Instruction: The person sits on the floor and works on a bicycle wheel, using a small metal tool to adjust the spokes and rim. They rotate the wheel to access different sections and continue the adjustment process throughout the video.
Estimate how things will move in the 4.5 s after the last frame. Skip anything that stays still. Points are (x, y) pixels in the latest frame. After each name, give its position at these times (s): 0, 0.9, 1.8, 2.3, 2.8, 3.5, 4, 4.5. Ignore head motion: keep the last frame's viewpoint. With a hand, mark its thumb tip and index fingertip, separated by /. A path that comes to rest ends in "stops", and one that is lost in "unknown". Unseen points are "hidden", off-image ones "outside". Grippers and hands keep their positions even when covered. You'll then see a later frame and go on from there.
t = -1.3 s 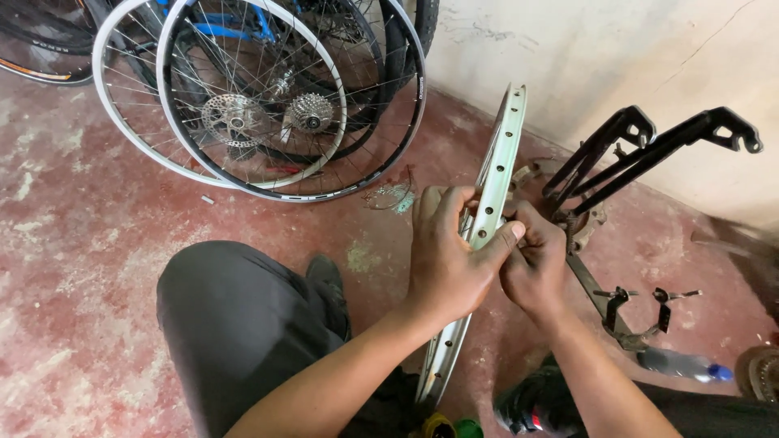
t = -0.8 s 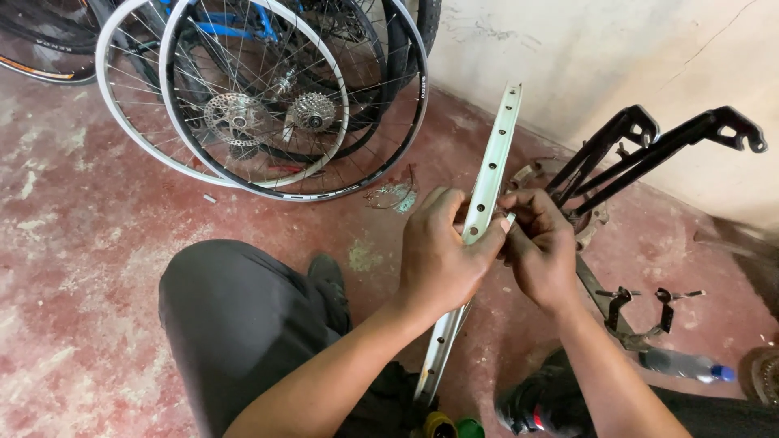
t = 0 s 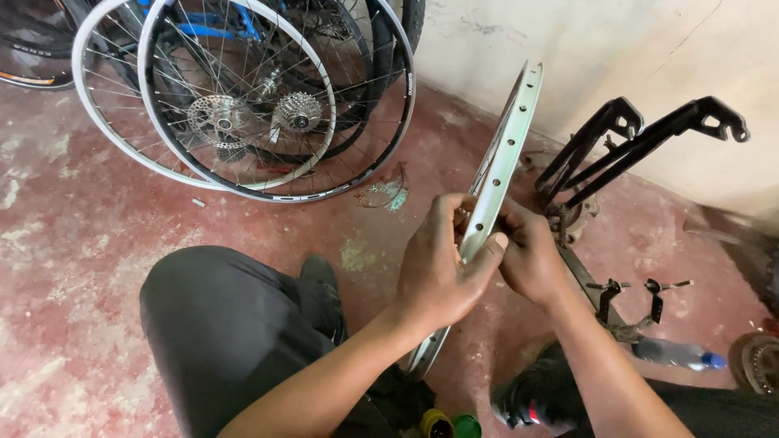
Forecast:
silver bicycle wheel: (477, 229) (467, 239) stops
small metal spoke wrench: hidden hidden (482, 224) hidden hidden hidden hidden (492, 203)
left hand: (500, 243)/(476, 210) (482, 244)/(469, 218) (496, 230)/(466, 215) stops
right hand: (486, 228)/(463, 218) (477, 220)/(465, 225) (480, 226)/(485, 242) (466, 232)/(462, 218) (471, 234)/(480, 217) (477, 225)/(492, 228) (469, 229)/(476, 231) (480, 209)/(479, 203)

